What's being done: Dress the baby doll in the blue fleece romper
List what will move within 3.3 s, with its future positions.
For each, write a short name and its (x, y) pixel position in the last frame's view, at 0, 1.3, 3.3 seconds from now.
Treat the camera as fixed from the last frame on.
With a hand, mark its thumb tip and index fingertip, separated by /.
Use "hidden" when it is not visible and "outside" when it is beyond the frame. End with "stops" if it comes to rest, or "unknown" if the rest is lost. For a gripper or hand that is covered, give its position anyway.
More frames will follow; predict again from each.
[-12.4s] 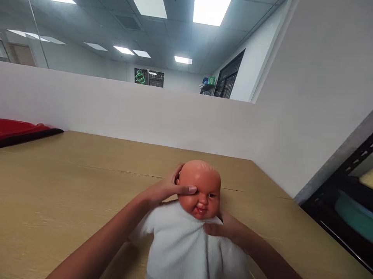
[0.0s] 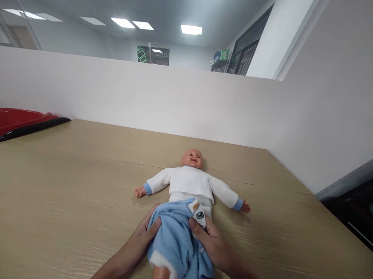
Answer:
blue fleece romper: (178, 239) (196, 235) (193, 233)
left hand: (161, 214)/(169, 204) (210, 219)/(207, 206) (191, 215)/(206, 216)
right hand: (191, 218)/(182, 212) (209, 210)/(204, 203) (215, 207)/(200, 204)

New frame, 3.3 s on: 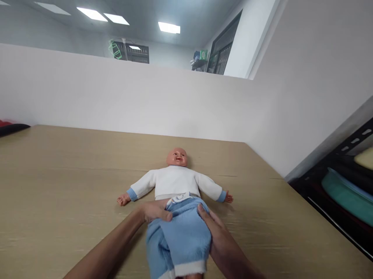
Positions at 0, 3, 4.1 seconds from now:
blue fleece romper: (180, 235) (189, 242) (190, 230)
left hand: (176, 217)/(193, 215) (193, 250)/(189, 222) (199, 237)/(196, 209)
right hand: (199, 205)/(186, 204) (196, 245)/(200, 229) (205, 233)/(206, 216)

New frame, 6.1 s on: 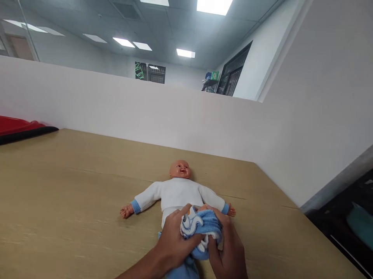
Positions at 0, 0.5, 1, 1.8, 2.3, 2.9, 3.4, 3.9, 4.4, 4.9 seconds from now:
blue fleece romper: (197, 236) (201, 240) (201, 251) (199, 262) (197, 259) (199, 260) (190, 253) (193, 241) (186, 231) (183, 222)
left hand: (203, 233)/(200, 223) (207, 229)/(210, 238) (204, 241)/(205, 239) outside/(210, 253) outside/(206, 244) (188, 261)/(200, 239) (189, 244)/(199, 221) (192, 221)/(189, 211) (174, 205)/(170, 201) (178, 198)/(169, 198)
right hand: (212, 232)/(208, 212) (212, 233)/(212, 218) (217, 243)/(215, 230) (216, 240)/(212, 235) (217, 267)/(216, 247) (215, 255)/(213, 243) (217, 244)/(199, 223) (205, 201)/(203, 201) (200, 197)/(200, 201) (197, 193)/(196, 194)

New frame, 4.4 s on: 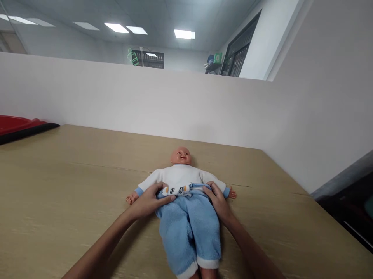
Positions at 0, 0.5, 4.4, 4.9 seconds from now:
blue fleece romper: (189, 221) (186, 213) (179, 225) (178, 215)
left hand: (176, 196)/(172, 191) (180, 189)/(171, 189) (161, 203)/(160, 197) (164, 186)/(166, 185)
right hand: (204, 187)/(204, 191) (200, 183)/(199, 185) unknown

